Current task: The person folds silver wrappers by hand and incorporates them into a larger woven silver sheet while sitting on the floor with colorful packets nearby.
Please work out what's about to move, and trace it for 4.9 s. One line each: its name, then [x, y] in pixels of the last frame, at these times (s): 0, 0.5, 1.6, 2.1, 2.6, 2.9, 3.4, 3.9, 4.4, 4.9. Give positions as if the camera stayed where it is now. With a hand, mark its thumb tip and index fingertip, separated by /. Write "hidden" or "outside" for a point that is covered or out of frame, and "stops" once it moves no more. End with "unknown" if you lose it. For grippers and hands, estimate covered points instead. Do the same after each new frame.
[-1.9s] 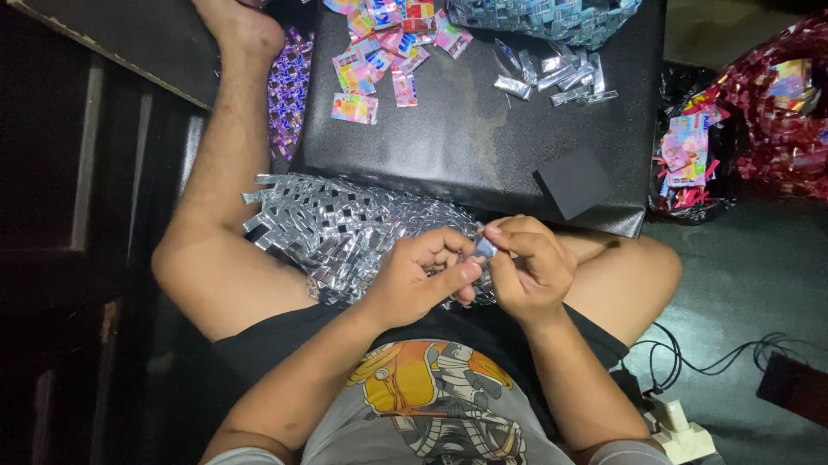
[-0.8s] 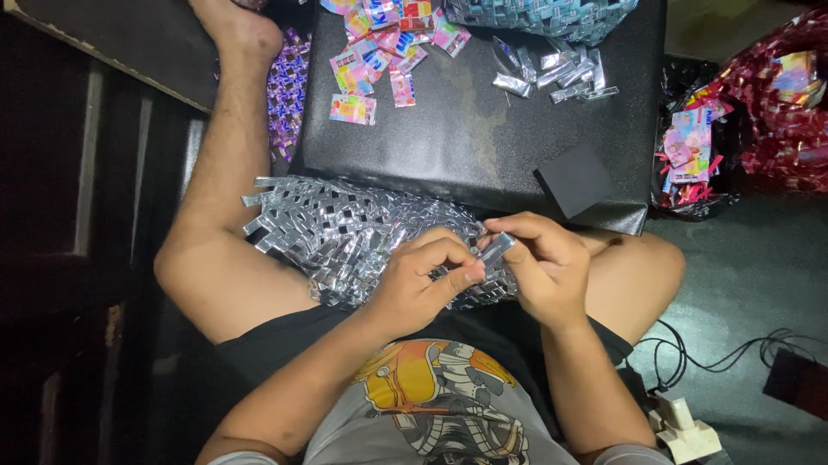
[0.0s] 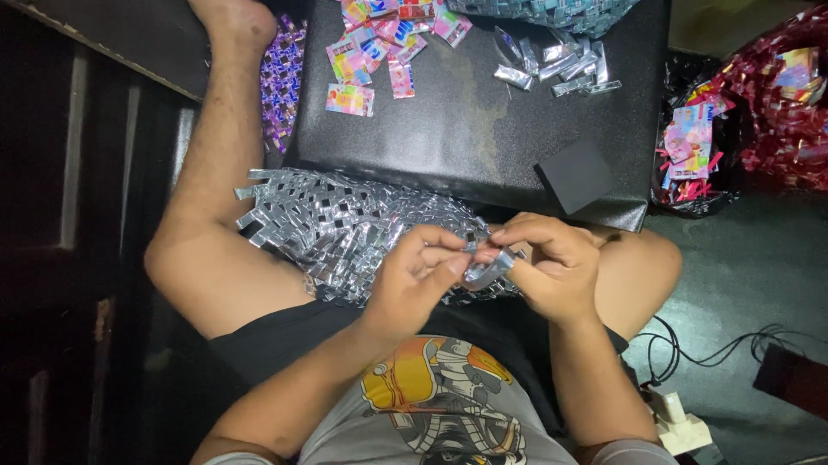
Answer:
folded silver wrapper strip: [492, 265] [470, 263] [471, 251] [461, 238] [469, 235] [468, 231] [478, 239] [477, 236] [481, 227] [486, 167]
left hand: [461, 263]/[462, 245] [453, 273]/[456, 220] [453, 252]/[460, 217] [463, 261]/[453, 246] [472, 266]/[459, 249] [470, 259]/[460, 243] [480, 268]/[467, 263] [472, 256]/[457, 260] [460, 232]/[463, 219] [469, 176]/[474, 167]
right hand: [486, 254]/[496, 243] [482, 255]/[467, 242] [472, 238]/[470, 228] [472, 240]/[469, 223] [479, 219]/[468, 213] [483, 221]/[468, 210] [481, 225]/[478, 221] [487, 223]/[474, 214] [483, 240]/[491, 208] [495, 172]/[498, 160]

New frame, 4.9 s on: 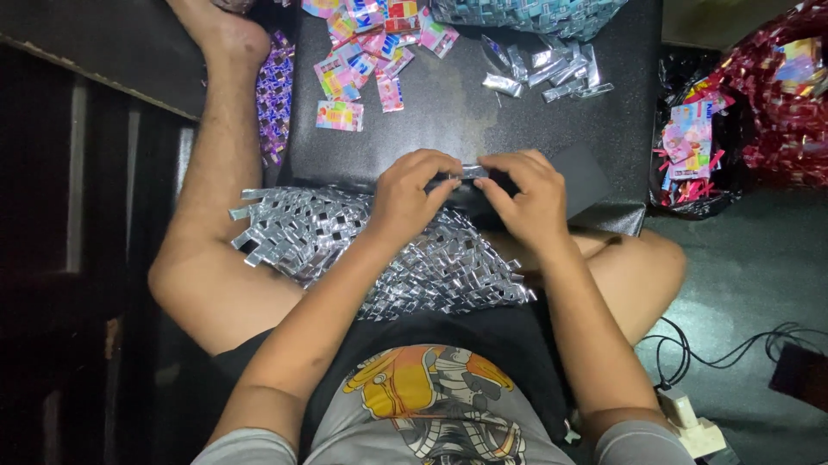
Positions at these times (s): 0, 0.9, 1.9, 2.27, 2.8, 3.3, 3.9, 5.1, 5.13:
black square block: [578, 177] [578, 177] [578, 177] [578, 177] [578, 177] [578, 177] [546, 178] [498, 159] [501, 158]
left hand: [455, 182]/[459, 172] [459, 179]/[462, 173] [454, 182]/[449, 187] [450, 181]/[448, 184] [449, 180]/[447, 180] [449, 167]/[449, 159] [453, 178]/[456, 178] stops
right hand: [480, 176]/[483, 165] [472, 177]/[476, 173] [483, 185]/[493, 186] [486, 188]/[494, 189] [473, 181]/[478, 184] [470, 173]/[475, 175] [529, 194]/[567, 147] [486, 168]/[493, 148] [487, 167]/[495, 148]

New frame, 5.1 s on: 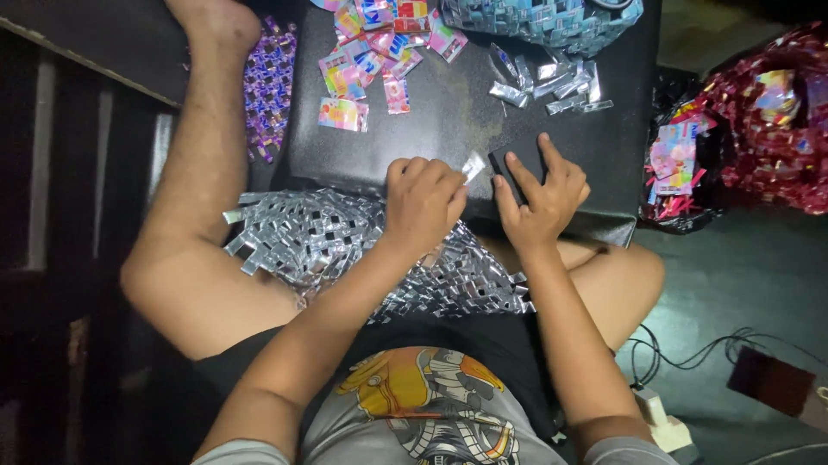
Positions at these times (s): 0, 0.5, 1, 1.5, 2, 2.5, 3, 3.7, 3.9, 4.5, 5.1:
folded silver wrapper strip: [471, 168] [470, 183] [461, 168] [466, 174] [464, 177] [464, 178] [459, 176] [467, 179] [469, 180] [469, 179] [466, 186]
left hand: [465, 182]/[461, 182] [446, 177]/[476, 162] [460, 183]/[459, 163] [458, 178]/[458, 169] [456, 183]/[455, 178] [461, 172]/[455, 176] [461, 177]/[458, 170] [459, 178]/[462, 173] [463, 178]/[463, 175] [460, 179]/[461, 179] [455, 188]/[457, 186]
right hand: [495, 172]/[504, 153] [500, 170]/[509, 152] [500, 168]/[514, 147] [474, 181]/[483, 161] [467, 178]/[474, 179] [466, 173]/[473, 176] [464, 185]/[471, 178] [475, 174]/[474, 172] [476, 175]/[476, 172] [473, 178]/[476, 176] [473, 188]/[477, 186]

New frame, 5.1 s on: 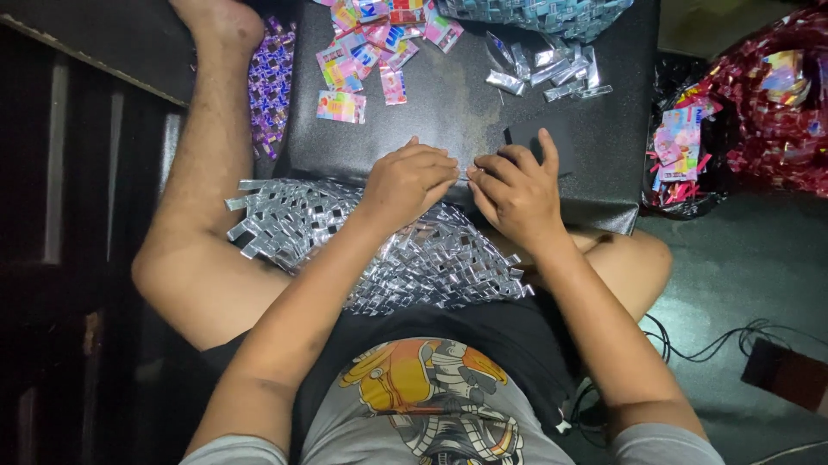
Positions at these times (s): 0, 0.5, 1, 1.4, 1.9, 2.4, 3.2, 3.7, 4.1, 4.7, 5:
folded silver wrapper strip: [463, 174] [466, 172] [468, 173] [466, 178] [468, 173] [462, 176] [466, 171] [460, 156] stops
black square block: [536, 151] [536, 151] [536, 151] [536, 151] [536, 151] [536, 151] [536, 151] [531, 151] [492, 151] [493, 133] [506, 127]
left hand: [452, 177]/[454, 175] [459, 170]/[464, 166] [459, 169]/[460, 169] [456, 175]/[455, 179] [459, 173]/[455, 177] [455, 179]/[451, 180] [454, 179]/[455, 175] [449, 184]/[454, 175] [449, 189]/[458, 165] [452, 193]/[461, 166] [449, 196]/[459, 168]
right hand: [469, 177]/[474, 175] [473, 172]/[475, 169] [474, 165]/[476, 166] [473, 175]/[477, 174] [473, 176]/[478, 174] [474, 173]/[481, 172] [471, 175]/[473, 172] [506, 164]/[544, 122] [467, 179]/[457, 153] [473, 161]/[459, 138] [484, 154]/[477, 123]

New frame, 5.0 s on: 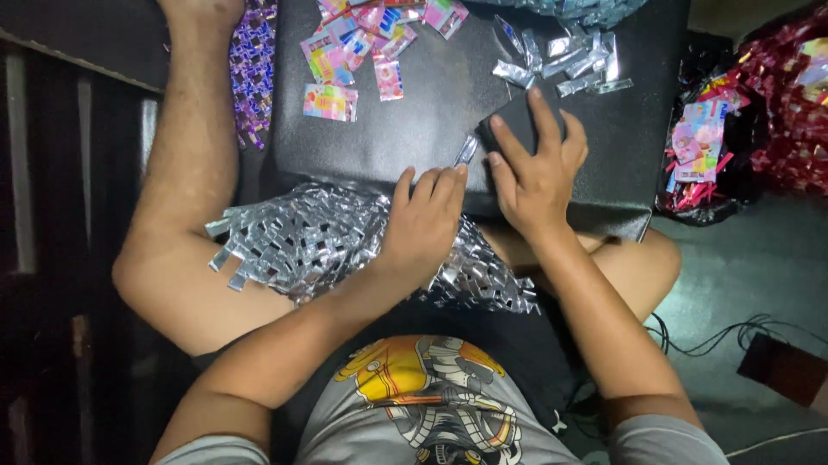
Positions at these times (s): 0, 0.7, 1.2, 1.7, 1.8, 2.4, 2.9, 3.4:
folded silver wrapper strip: [466, 151] [468, 157] [467, 161] [461, 168] [462, 169] [463, 166] [466, 167] [575, 71]
black square block: [517, 125] [518, 135] [529, 127] [535, 137] [539, 137] [597, 170] stops
woven silver sheet: [362, 247] [362, 247] [362, 247] [362, 247] [362, 247] [362, 247] [362, 247] [404, 256]
left hand: [455, 195]/[466, 166] [456, 202]/[471, 169] [459, 183]/[457, 173] [455, 181]/[450, 154] [454, 181]/[451, 155] [453, 175]/[454, 151] [458, 173]/[462, 147] [379, 243]/[359, 190]
right hand: [492, 151]/[486, 118] [483, 153]/[472, 130] [491, 141]/[488, 111] [495, 138]/[499, 108] [497, 138]/[505, 107] [487, 175]/[494, 145] [477, 174]/[480, 157] [566, 100]/[598, 72]

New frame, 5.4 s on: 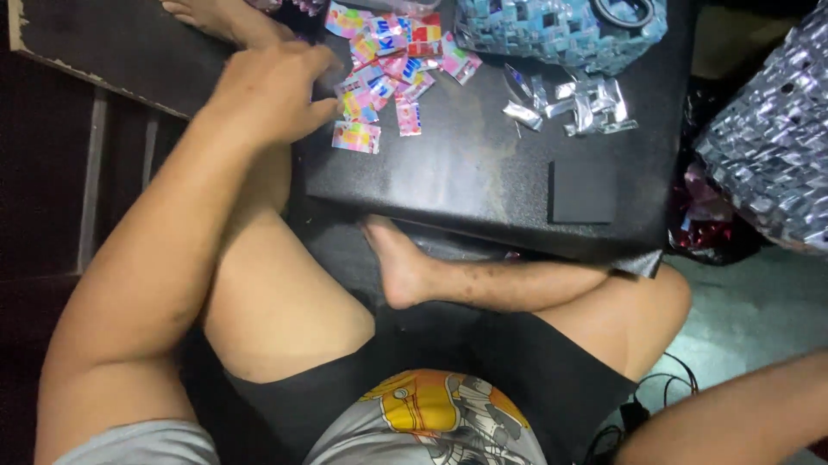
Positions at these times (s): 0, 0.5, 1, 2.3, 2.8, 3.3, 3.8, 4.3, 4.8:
colorful pink and yellow packet: [356, 137] [360, 136] [364, 144] [414, 165] [425, 160] [431, 175] [428, 192] [441, 193] [445, 187]
left hand: [324, 105]/[323, 70] [347, 148]/[337, 126] [350, 158]/[356, 134] [401, 174]/[403, 164] [422, 178]/[427, 147] [425, 182]/[416, 166] [430, 187]/[427, 173] [433, 203]/[433, 190] [435, 204]/[432, 196]

